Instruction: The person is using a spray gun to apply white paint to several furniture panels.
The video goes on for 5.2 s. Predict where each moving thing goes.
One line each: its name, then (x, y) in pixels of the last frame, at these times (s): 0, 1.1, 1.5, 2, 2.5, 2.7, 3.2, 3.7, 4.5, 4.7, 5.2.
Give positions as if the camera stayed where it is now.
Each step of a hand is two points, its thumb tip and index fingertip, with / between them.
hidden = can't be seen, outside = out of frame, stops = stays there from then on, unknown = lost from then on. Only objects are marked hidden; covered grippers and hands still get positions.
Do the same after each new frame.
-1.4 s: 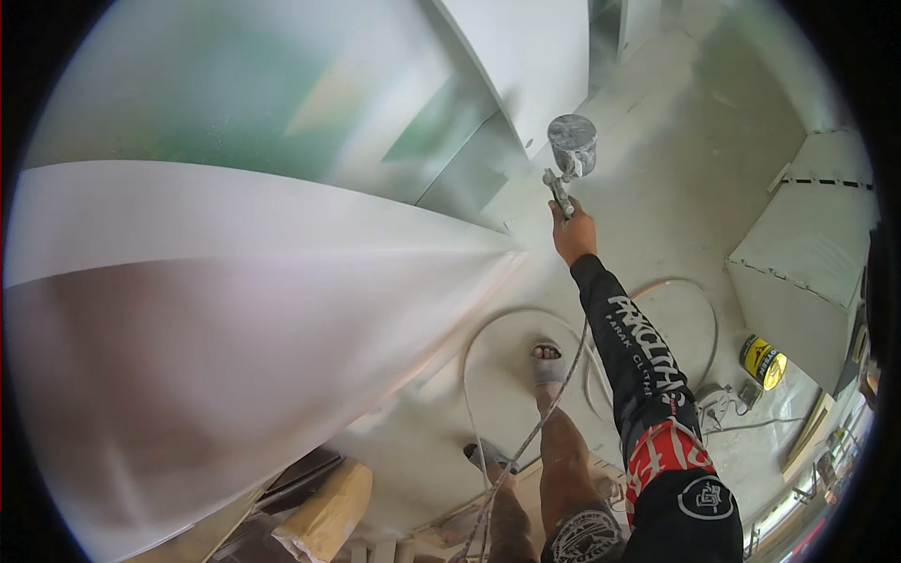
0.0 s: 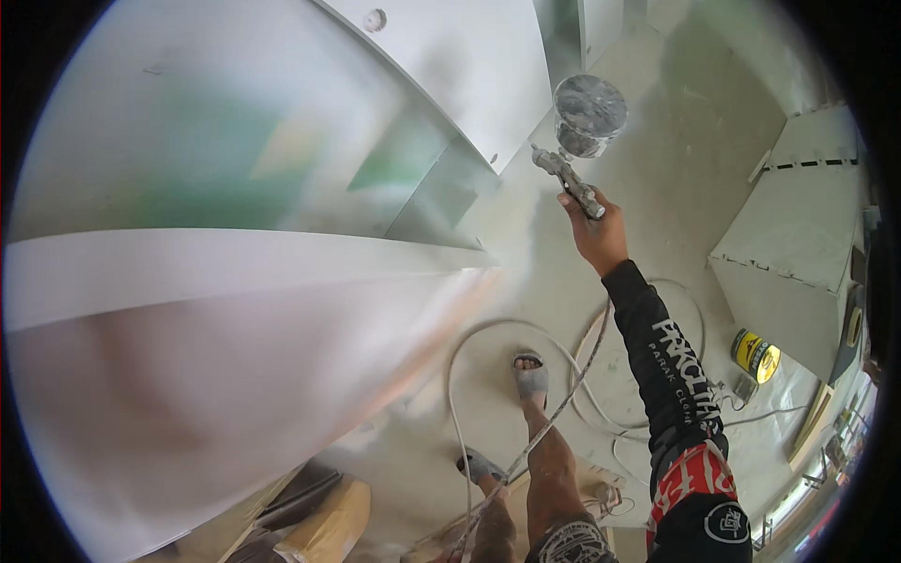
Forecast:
metal spray gun with paint cup: (577, 148) (565, 136) (561, 51) (615, 109) (605, 162) (587, 167) (593, 110) (673, 92) (604, 148) (595, 157) (576, 160)
paint-speckled air hose: (555, 415) (570, 401) (576, 362) (583, 371) (591, 398) (600, 390) (606, 358) (582, 307) (589, 367) (591, 376) (600, 387)
left hand: (458, 557)/(454, 551) (447, 526)/(447, 518) (442, 491)/(449, 484) (468, 499)/(470, 488) (502, 502)/(493, 494) (503, 497)/(490, 492) (510, 482)/(496, 483) (503, 484)/(491, 484) (526, 503)/(510, 505) stops
right hand: (560, 197)/(569, 194) (570, 190)/(579, 189) (549, 102)/(557, 112) (596, 161)/(595, 162) (601, 205)/(605, 202) (592, 205)/(598, 201) (598, 161)/(605, 161) (635, 152)/(622, 126) (600, 187)/(598, 181) (591, 196)/(592, 188) (582, 190)/(584, 184)

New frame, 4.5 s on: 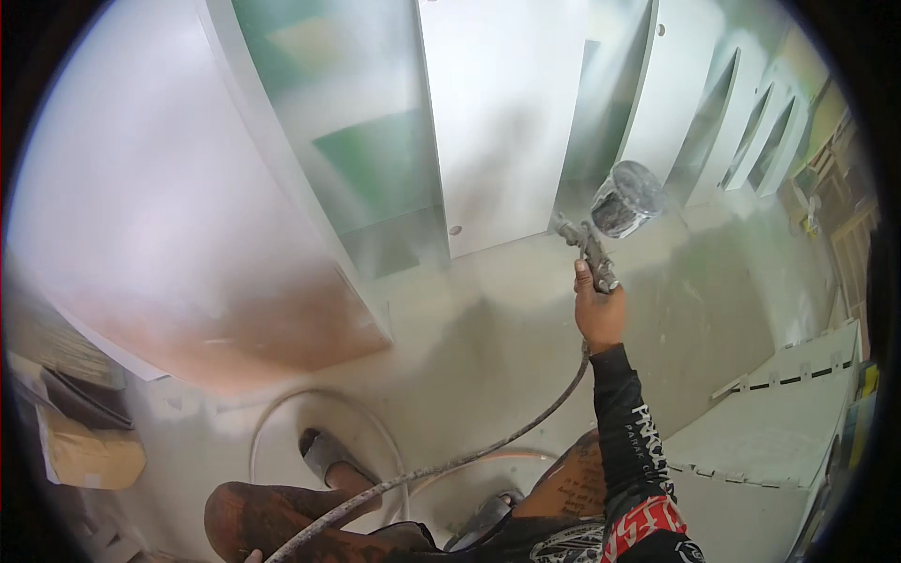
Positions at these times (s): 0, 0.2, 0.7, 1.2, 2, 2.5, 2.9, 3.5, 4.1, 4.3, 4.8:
metal spray gun with paint cup: (602, 231) (588, 254) (568, 253) (647, 97) (648, 147) (593, 239) (578, 257) (654, 86) (691, 89) (652, 145) (600, 245)
paint-speckled air hose: (465, 459) (461, 472) (465, 494) (500, 433) (472, 426) (461, 474) (463, 493) (496, 430) (452, 403) (469, 429) (468, 477)
left hand: outside/(257, 553) outside/(262, 559) outside/(260, 560) outside/(254, 553) outside/(254, 557) outside outside (260, 555)/(246, 543) (267, 560)/(257, 551) (254, 559)/(243, 549) outside/(257, 558)
right hand: (581, 265)/(581, 269) (565, 288)/(569, 288) (558, 284)/(563, 285) (624, 146)/(627, 179) (616, 187)/(613, 206) (575, 271)/(579, 279) (566, 283)/(574, 291) (628, 131)/(633, 156) (645, 124)/(637, 147) (619, 187)/(616, 196) (581, 277)/(585, 285)

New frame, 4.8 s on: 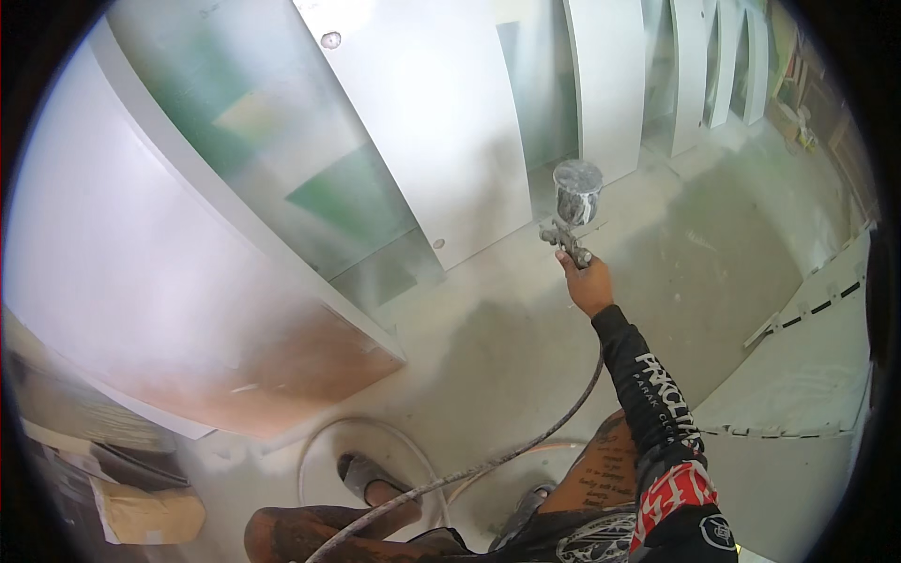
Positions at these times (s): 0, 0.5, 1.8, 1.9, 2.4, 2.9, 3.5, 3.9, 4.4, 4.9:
metal spray gun with paint cup: (572, 217) (565, 184) (592, 160) (589, 185) (572, 234) (569, 85) (619, 48) (599, 167) (585, 233) (584, 136)
paint-speckled air hose: (481, 469) (486, 464) (490, 442) (485, 451) (485, 476) (497, 421) (469, 391) (491, 438) (487, 471) (497, 441)
left hand: outside outside outside/(293, 559) outside/(295, 559) outside/(300, 558) (305, 551)/(296, 545) (309, 556)/(301, 549) outside/(297, 558) outside (309, 558)/(297, 550)
right hand: (559, 254)/(569, 259) (558, 223)/(570, 225) (575, 205)/(580, 217) (574, 225)/(579, 232) (565, 265)/(574, 267) (558, 137)/(574, 143) (583, 87)/(583, 107) (584, 209)/(587, 208) (575, 264)/(583, 266) (574, 181)/(586, 188)

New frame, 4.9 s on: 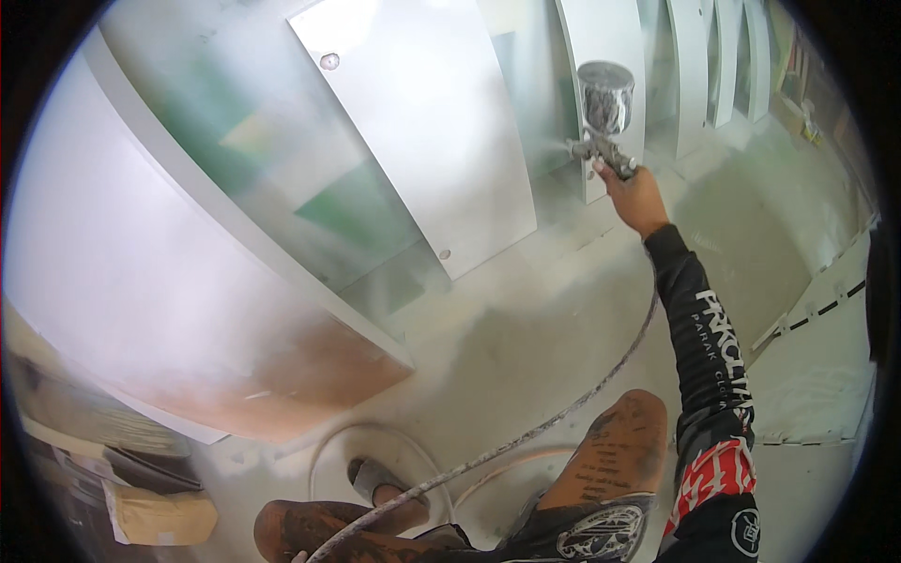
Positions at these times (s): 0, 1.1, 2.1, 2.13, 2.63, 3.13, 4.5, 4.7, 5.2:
metal spray gun with paint cup: (602, 124) (634, 109) (609, 133) (600, 119) outside (603, 32) (480, 328) (413, 368) (112, 206)
paint-speckled air hose: (521, 438) (527, 411) (536, 445) (528, 440) (516, 389) (473, 409) (339, 373) (317, 359) outside
left hand: outside/(304, 554) outside/(335, 557) (322, 562)/(307, 553) (318, 561)/(303, 551) outside/(301, 556) (263, 560)/(250, 551) (228, 519)/(221, 508) (203, 488)/(203, 481) outside
right hand: (595, 168)/(605, 176) (613, 148)/(615, 164) (602, 174)/(622, 193) (599, 159)/(620, 182) (587, 4)/(601, 33) (590, 76)/(593, 91) (478, 386)/(475, 355) (433, 424)/(421, 385) (85, 297)/(79, 247)

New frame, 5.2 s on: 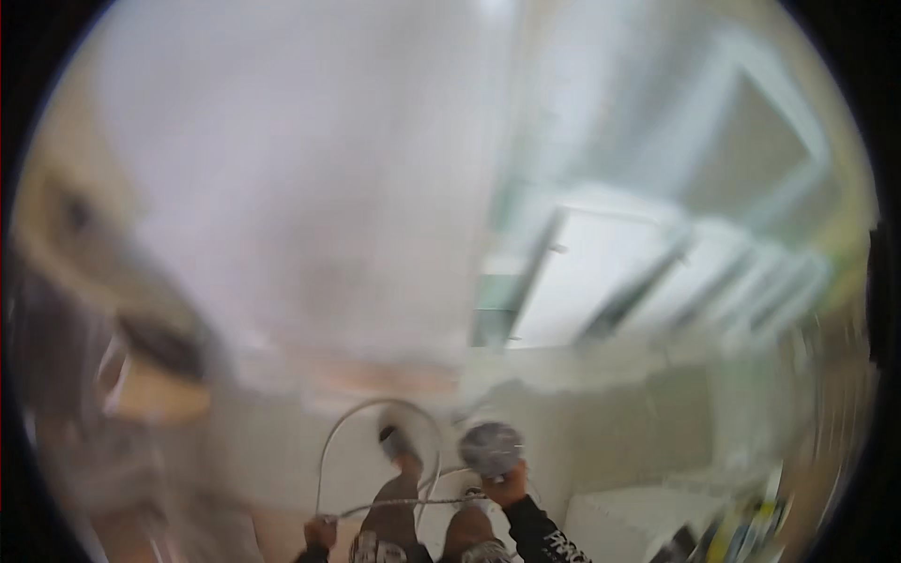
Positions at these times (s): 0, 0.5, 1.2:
metal spray gun with paint cup: (490, 456) (514, 450) (197, 456)
paint-speckled air hose: (401, 502) (395, 547) (287, 554)
left hand: (335, 518)/(331, 519) outside outside
right hand: (482, 470)/(479, 461) (497, 480)/(488, 458) (216, 498)/(210, 486)

